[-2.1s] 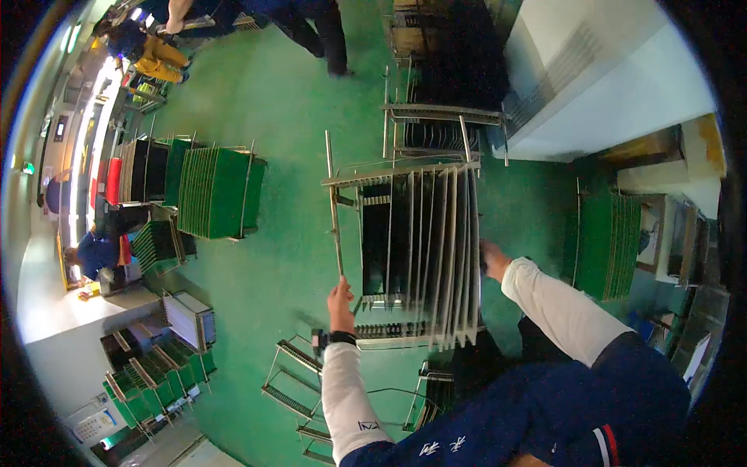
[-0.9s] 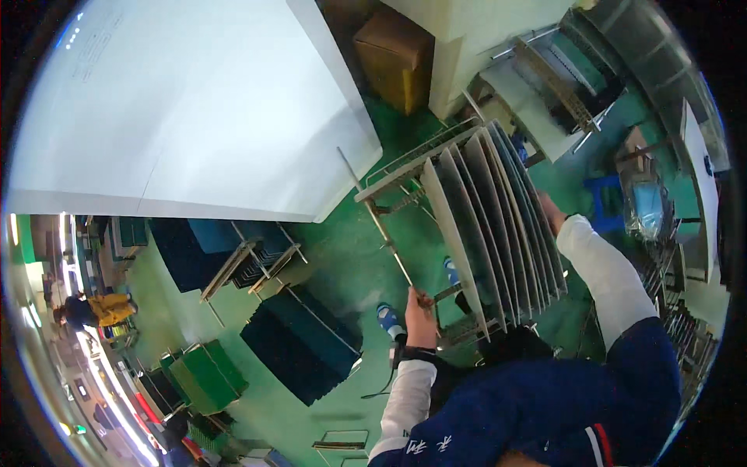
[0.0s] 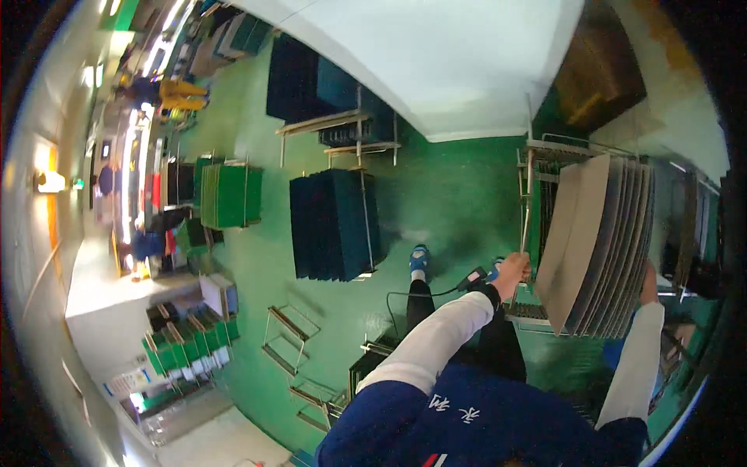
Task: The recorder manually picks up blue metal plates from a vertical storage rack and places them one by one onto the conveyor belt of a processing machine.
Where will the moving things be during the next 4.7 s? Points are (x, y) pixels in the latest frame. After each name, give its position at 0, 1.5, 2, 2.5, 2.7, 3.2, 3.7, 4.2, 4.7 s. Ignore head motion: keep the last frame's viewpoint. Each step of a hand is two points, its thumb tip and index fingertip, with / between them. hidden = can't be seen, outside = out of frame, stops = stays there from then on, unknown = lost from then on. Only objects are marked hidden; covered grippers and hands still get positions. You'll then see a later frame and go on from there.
blue metal plate: hidden hidden hidden (717, 279) hidden hidden (708, 293) (706, 249) (683, 262)
left hand: (527, 255)/(527, 263) (418, 305)/(416, 308) (468, 345)/(470, 342) (479, 355)/(479, 360) (496, 351)/(500, 354) (658, 383)/(667, 352) (672, 332)/(671, 325) (679, 331)/(671, 317) (660, 358)/(645, 348)
right hand: (648, 259)/(636, 255) (690, 325)/(698, 321) (710, 303)/(714, 292) unknown

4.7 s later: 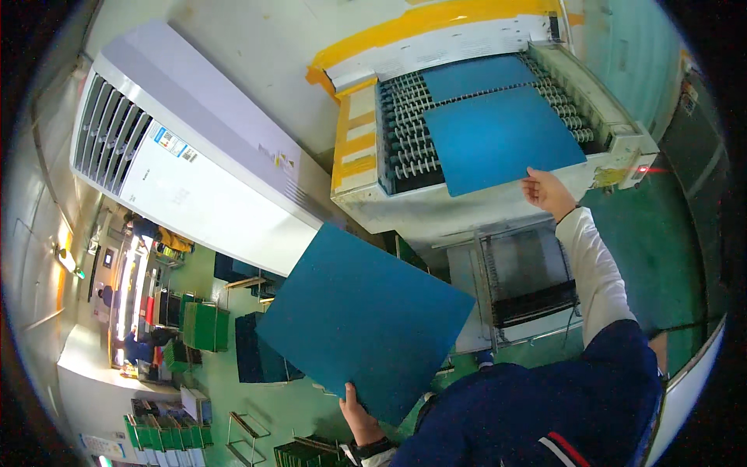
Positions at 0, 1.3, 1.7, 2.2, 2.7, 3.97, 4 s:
blue metal plate: (502, 138) (491, 107) stops
blue metal plate: (365, 320) (385, 321) (362, 356) (401, 343) (543, 232) (529, 207) (530, 206)
left hand: (347, 385)/(351, 383) (362, 381)/(371, 373) (355, 406)/(364, 396) (373, 402)/(382, 395) (387, 403)/(399, 401) (451, 347)/(460, 345) (451, 347)/(460, 345)
right hand: (531, 167)/(530, 177) (475, 228)/(469, 243) (394, 288)/(388, 289) (450, 288)/(445, 287) (600, 259)/(591, 255) (571, 244)/(567, 248) (571, 244)/(567, 248)

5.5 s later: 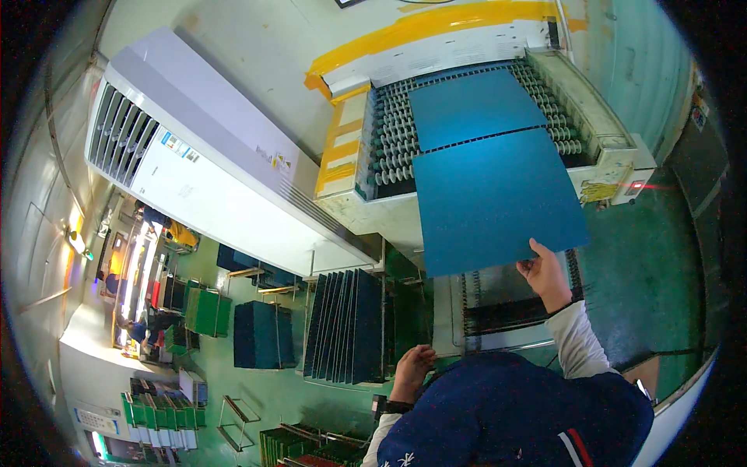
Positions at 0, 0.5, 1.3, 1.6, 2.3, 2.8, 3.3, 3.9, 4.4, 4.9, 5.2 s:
blue metal plate: (497, 200) (497, 193) (496, 185) (496, 182) (494, 174) (494, 171) (493, 166) (492, 160) (489, 156) (475, 153) (475, 153)
right hand: (535, 239)/(532, 244) (532, 232)/(530, 237) (533, 221)/(531, 228) (532, 219)/(530, 225) (529, 209)/(528, 215) (527, 206)/(527, 211) (526, 199)/(525, 204) (521, 192)/(521, 195) (520, 188)/(520, 193) (513, 221)/(511, 229) (515, 304)/(519, 294)

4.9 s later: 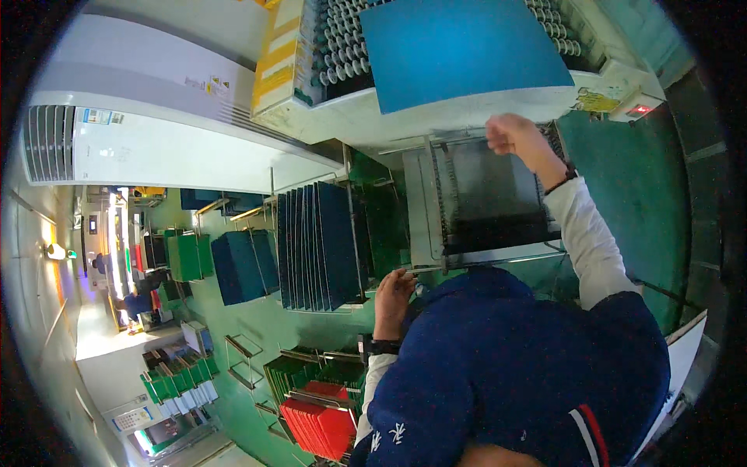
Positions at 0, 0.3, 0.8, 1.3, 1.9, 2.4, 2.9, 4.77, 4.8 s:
left hand: (393, 273)/(402, 271) (397, 275)/(407, 273) (384, 265)/(392, 264) (398, 292)/(395, 292) (398, 311)/(398, 312) (396, 319)/(399, 322) (395, 323)/(396, 327) (391, 316)/(392, 316) (391, 316)/(392, 316)
right hand: (496, 121)/(494, 130) (500, 218)/(504, 205) (499, 212)/(504, 204) (503, 202)/(514, 195) (519, 185)/(527, 174) (529, 168)/(530, 167) (533, 164)/(532, 162) (519, 192)/(523, 189) (519, 192)/(523, 189)

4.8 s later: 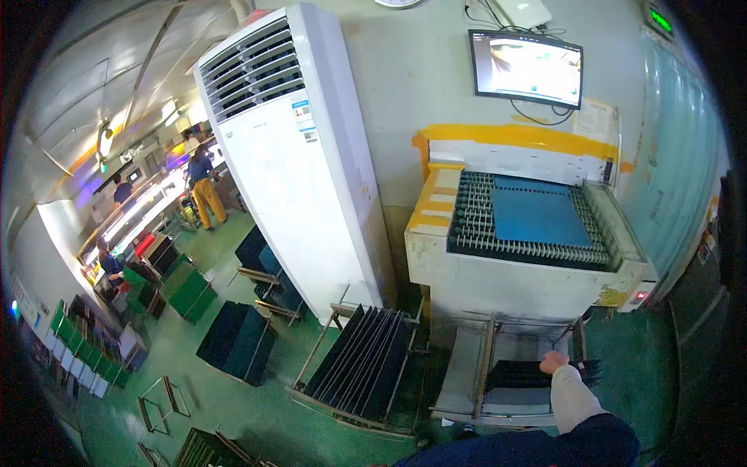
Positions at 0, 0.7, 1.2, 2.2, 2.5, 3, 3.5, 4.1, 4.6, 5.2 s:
blue metal plate: hidden hidden hidden hidden (518, 373) (539, 356) (565, 279) (550, 262) (546, 257) (545, 252)
left hand: (387, 453)/(385, 455) outside (386, 465)/outside (399, 462)/(396, 466) (406, 461)/(402, 465) (416, 456)/(413, 460) (418, 456)/(417, 461) (417, 455)/(414, 461) (420, 450)/(419, 455) (419, 452)/(419, 456)
right hand: (543, 363)/(545, 363) (545, 360)/(543, 358) (548, 358)/(547, 355) (545, 359)/(545, 355) (544, 364)/(544, 361) (578, 328)/(581, 317) (603, 294)/(599, 291) (569, 290)/(567, 296) (564, 287)/(561, 292) (562, 282)/(559, 286)

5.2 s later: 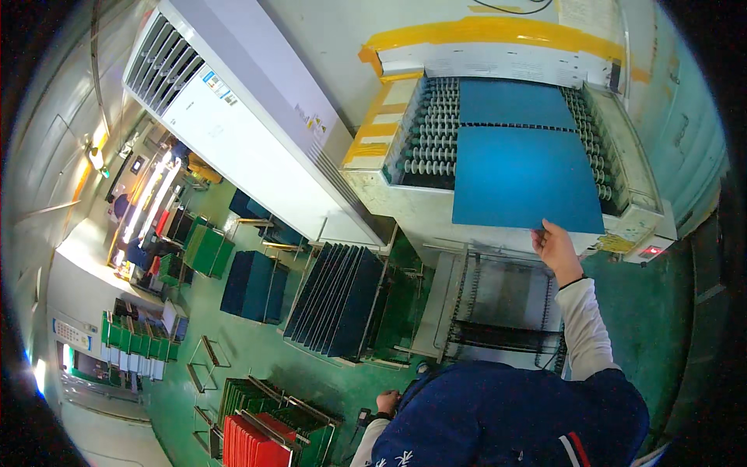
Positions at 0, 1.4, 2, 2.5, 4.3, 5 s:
blue metal plate: (525, 177) (526, 164) (510, 157) stops
left hand: (397, 390)/(398, 393) (396, 391)/(396, 395) (397, 394)/(398, 395) (398, 392)/(397, 395) (384, 398)/(385, 404) (388, 398)/(389, 402)
right hand: (546, 221)/(543, 225) (541, 204)/(536, 208) (503, 327)/(507, 322) (506, 323)/(520, 325) (521, 321)/(531, 313) (519, 322)/(529, 312)

